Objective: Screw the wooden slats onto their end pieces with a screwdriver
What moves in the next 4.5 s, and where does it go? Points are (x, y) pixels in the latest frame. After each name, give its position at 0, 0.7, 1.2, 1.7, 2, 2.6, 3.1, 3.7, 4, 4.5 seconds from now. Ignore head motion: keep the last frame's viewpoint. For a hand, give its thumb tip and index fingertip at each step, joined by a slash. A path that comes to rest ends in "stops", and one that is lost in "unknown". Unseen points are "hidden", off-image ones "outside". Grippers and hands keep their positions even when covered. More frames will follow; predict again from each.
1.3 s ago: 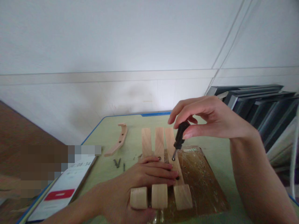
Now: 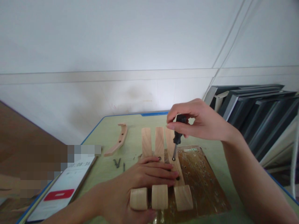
small black-handled screwdriver: (178, 134) (177, 140) (178, 138) (179, 139) (180, 140) (180, 138) (173, 137) (178, 135) (178, 135) (179, 138)
left hand: (153, 218)/(180, 185) (152, 218)/(178, 186) (153, 218)/(179, 186) (152, 220)/(179, 186) (152, 217)/(179, 185) (152, 220)/(179, 186) (152, 223)/(178, 189) (152, 221)/(179, 188) (152, 221)/(179, 187) (151, 223)/(178, 189)
right hand: (170, 127)/(171, 127) (187, 137)/(171, 133) (182, 133)/(180, 130) (173, 133)/(196, 129) (180, 150)/(192, 130) (189, 132)/(172, 129) (171, 132)/(168, 126) (171, 130)/(200, 119) (169, 135)/(196, 117) (187, 132)/(171, 134)

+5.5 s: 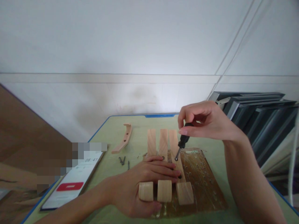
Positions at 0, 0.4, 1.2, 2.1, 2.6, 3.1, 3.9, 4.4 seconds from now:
right hand: (181, 134)/(198, 129) (179, 140)/(187, 129) (195, 139)/(181, 137) (179, 133)/(197, 127) (186, 146)/(191, 128) (187, 136)/(179, 132) (179, 141)/(201, 125) (192, 133)/(179, 135)

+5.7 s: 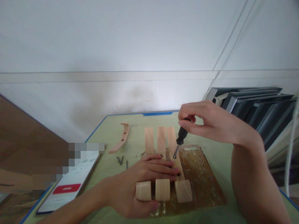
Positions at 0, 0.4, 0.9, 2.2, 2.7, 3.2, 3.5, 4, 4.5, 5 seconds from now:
right hand: (181, 122)/(190, 126) (172, 129)/(194, 131) (171, 132)/(188, 134) (183, 136)/(171, 131) (181, 135)/(172, 131) (180, 138)/(182, 132) (176, 135)/(187, 131) (175, 145)/(193, 130) (172, 139)/(200, 129) (176, 137)/(187, 136)

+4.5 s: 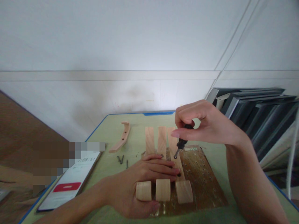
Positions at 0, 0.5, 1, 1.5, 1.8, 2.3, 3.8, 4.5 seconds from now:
right hand: (173, 138)/(202, 129) (177, 137)/(188, 136) (187, 140)/(180, 136) (193, 134)/(175, 132) (191, 135)/(174, 133) (189, 137)/(175, 132) (175, 132)/(188, 130) (172, 128)/(191, 129)

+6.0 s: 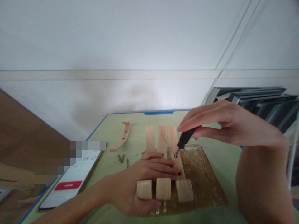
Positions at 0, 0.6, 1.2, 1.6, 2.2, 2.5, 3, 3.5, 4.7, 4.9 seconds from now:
right hand: (194, 137)/(180, 136) (190, 134)/(178, 130) (188, 137)/(178, 133) (188, 141)/(183, 135) (184, 141)/(192, 132) (184, 141)/(192, 131) (184, 145)/(197, 131) (181, 147)/(199, 134) (196, 136)/(181, 133) (196, 135)/(181, 133)

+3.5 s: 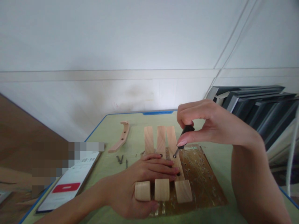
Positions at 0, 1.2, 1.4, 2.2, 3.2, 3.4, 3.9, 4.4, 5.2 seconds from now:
right hand: (178, 148)/(196, 135) (192, 136)/(178, 133) (192, 135)/(177, 133) (188, 141)/(181, 136) (179, 135)/(187, 133) (177, 133)/(189, 133) (175, 133)/(177, 130) (189, 134)/(174, 130) (183, 139)/(176, 134)

